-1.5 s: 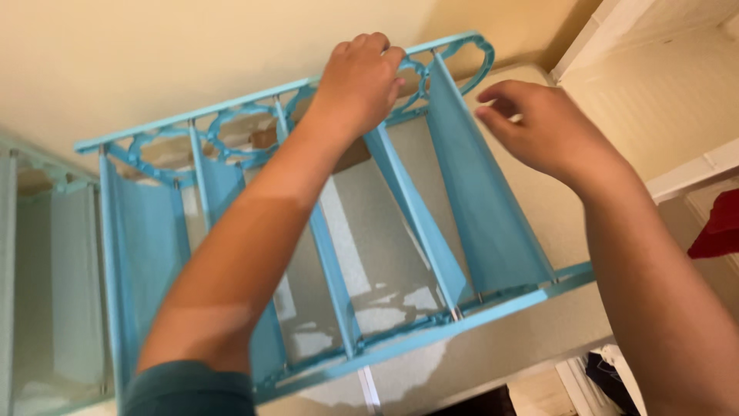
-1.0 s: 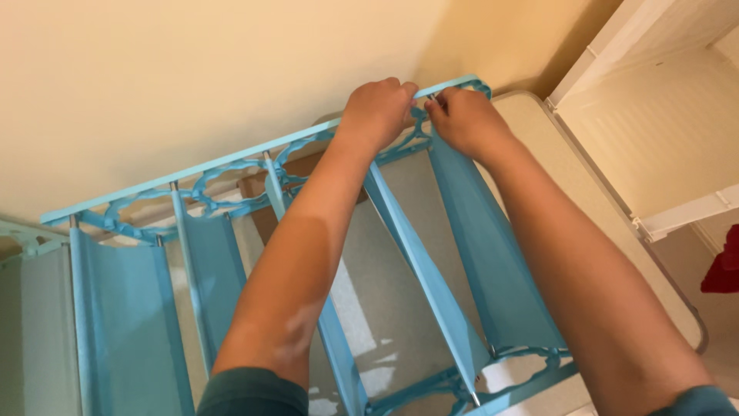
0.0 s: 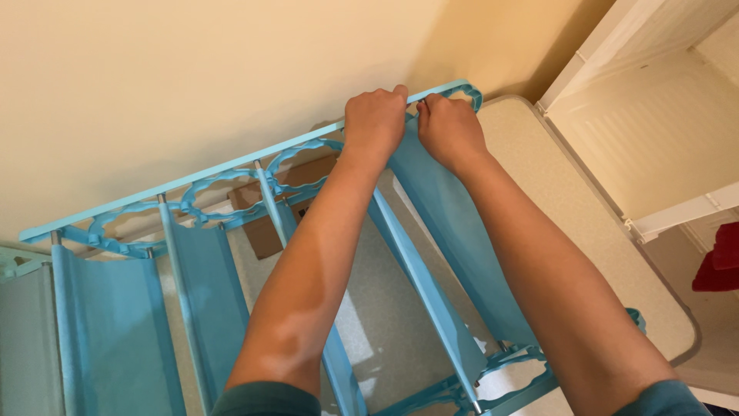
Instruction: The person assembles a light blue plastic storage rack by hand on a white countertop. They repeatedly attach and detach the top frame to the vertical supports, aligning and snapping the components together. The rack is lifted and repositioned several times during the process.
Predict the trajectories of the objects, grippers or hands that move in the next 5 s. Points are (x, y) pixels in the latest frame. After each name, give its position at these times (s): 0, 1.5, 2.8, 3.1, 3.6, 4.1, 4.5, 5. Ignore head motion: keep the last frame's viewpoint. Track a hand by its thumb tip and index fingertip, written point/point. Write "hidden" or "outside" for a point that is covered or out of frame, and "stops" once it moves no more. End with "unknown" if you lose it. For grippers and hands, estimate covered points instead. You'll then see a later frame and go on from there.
light blue plastic rack with fabric shelves: (309, 295) (312, 291) (315, 289) (314, 287) (301, 285) (306, 281) (310, 284) (323, 305)
left hand: (394, 107)/(395, 105) (407, 105)/(406, 104) (407, 104)/(409, 103) (401, 101)/(406, 98) (413, 102)/(412, 86) (338, 131)/(331, 98) (302, 169)/(316, 126) (300, 175)/(318, 132)
right hand: (422, 105)/(428, 118) (423, 103)/(427, 119) (425, 100)/(427, 112) (419, 131)/(424, 136) (418, 131)/(431, 140) (469, 183)/(475, 146) (518, 309)/(530, 273) (537, 288)/(544, 275)

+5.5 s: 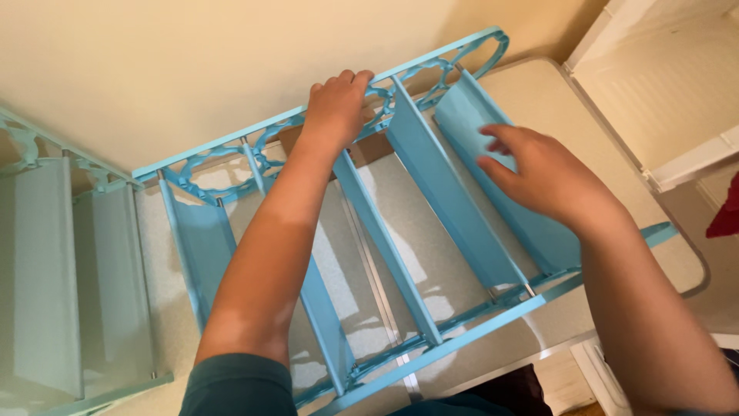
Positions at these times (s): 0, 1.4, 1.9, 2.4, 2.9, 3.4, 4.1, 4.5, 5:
light blue plastic rack with fabric shelves: (375, 229) (375, 236) (377, 235) (376, 234) (376, 239) (372, 236) (366, 220) (366, 224) (360, 228)
left hand: (350, 104)/(368, 75) (366, 91)/(368, 86) (365, 90)/(368, 86) (373, 88)/(374, 85) (369, 91)/(374, 85) (387, 115)/(397, 68) (449, 213)/(461, 209) (452, 208)/(460, 205) (443, 210)/(452, 206)
right hand: (483, 161)/(485, 131) (390, 80)/(402, 92) (392, 82)/(402, 96) (393, 81)/(402, 95) (398, 89)/(406, 98) (402, 141)/(408, 107) (491, 286)/(491, 239) (492, 279)/(492, 236) (512, 314)/(489, 264)

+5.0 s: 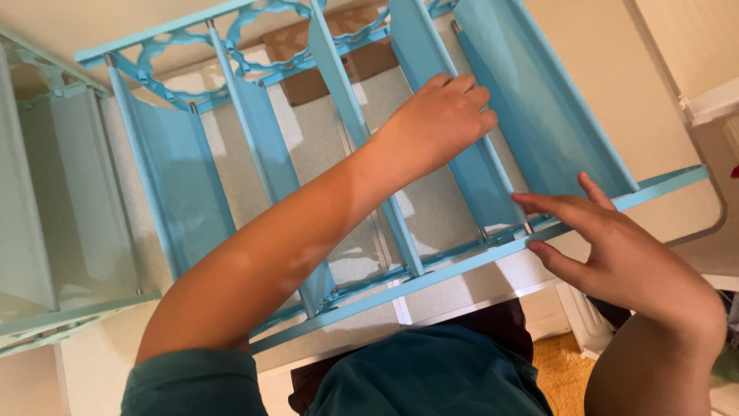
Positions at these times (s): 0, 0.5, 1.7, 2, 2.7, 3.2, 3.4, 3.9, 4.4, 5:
left hand: (464, 130)/(474, 126) (463, 135)/(475, 130) (467, 139)/(477, 138) (466, 144)/(475, 141) (317, 76)/(331, 43) (263, 27)/outside (269, 11)/outside outside outside/(273, 6) outside
right hand: (528, 251)/(511, 195) (526, 249)/(511, 212) (520, 225)/(517, 206) (526, 220)/(521, 199) (497, 188)/(495, 161) (398, 131)/(393, 112) (367, 81)/(363, 63) outside outside/(314, 1) outside/(314, 11)

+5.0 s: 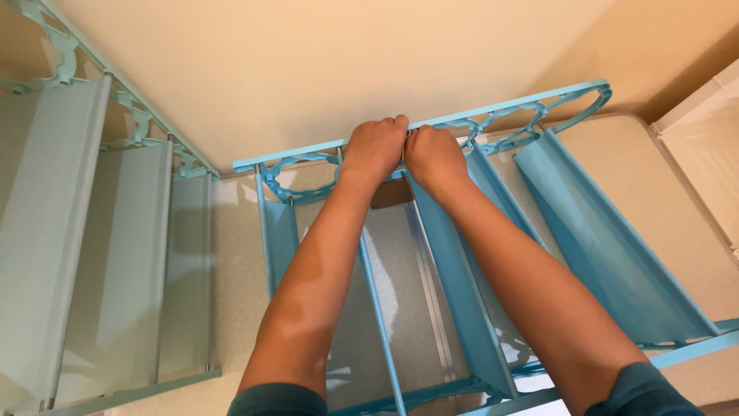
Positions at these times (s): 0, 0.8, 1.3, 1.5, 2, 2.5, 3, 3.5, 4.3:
left hand: (396, 135)/(395, 132) (403, 134)/(395, 133) (403, 133)/(397, 132) (403, 134)/(397, 131) (399, 136)/(397, 133) (397, 134)/(397, 133) (398, 134)/(396, 132) (395, 131)/(395, 126) (401, 155)/(403, 108)
right hand: (412, 131)/(419, 147) (413, 134)/(418, 145) (415, 133)/(419, 147) (416, 132)/(419, 145) (418, 133)/(421, 146) (418, 134)/(421, 147) (418, 136)/(423, 147) (419, 137)/(421, 149) (413, 160)/(430, 159)

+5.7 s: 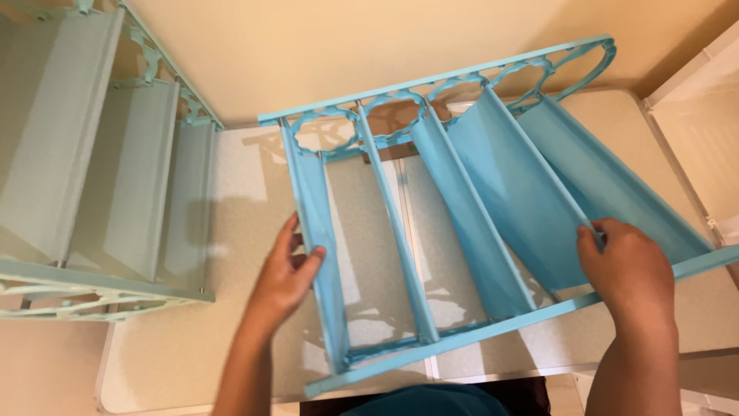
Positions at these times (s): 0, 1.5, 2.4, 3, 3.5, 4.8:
light blue plastic rack with fabric shelves: (462, 214) (478, 203) (483, 198) (479, 198) (483, 199) (483, 213)
left hand: (321, 252)/(298, 212) (304, 192)/(318, 194) (342, 230)/(347, 223) (298, 181)/(289, 161) (353, 112)/(360, 87) (360, 110)/(360, 110)
right hand: (584, 229)/(597, 228) (376, 129)/(389, 100) (388, 135)/(386, 97) (378, 115)/(385, 98) (382, 119)/(387, 100) (379, 111)/(387, 118)

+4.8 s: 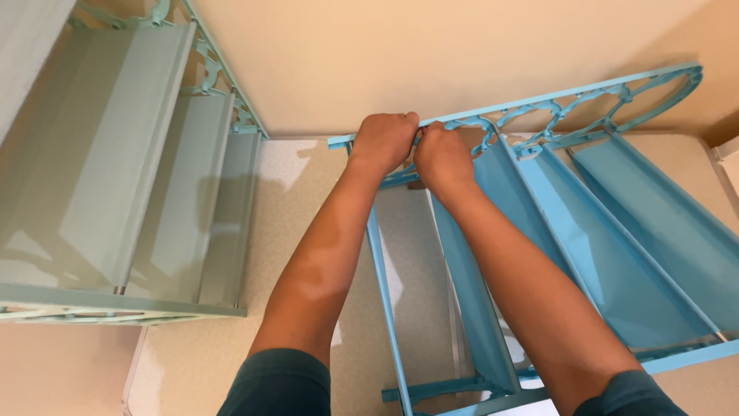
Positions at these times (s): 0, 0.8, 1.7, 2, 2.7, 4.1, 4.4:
light blue plastic rack with fabric shelves: (525, 248) (525, 248) (529, 247) (529, 248) (527, 247) (510, 253) (507, 255)
left hand: (405, 131)/(405, 130) (414, 129)/(410, 128) (418, 122)/(403, 129) (419, 124)/(400, 131) (397, 132)/(397, 134) (394, 131)/(400, 109) (336, 148)/(347, 124)
right hand: (426, 134)/(431, 140) (424, 131)/(432, 140) (426, 130)/(435, 138) (427, 132)/(433, 141) (427, 129)/(432, 141) (417, 152)/(433, 162) (406, 142)/(420, 147)

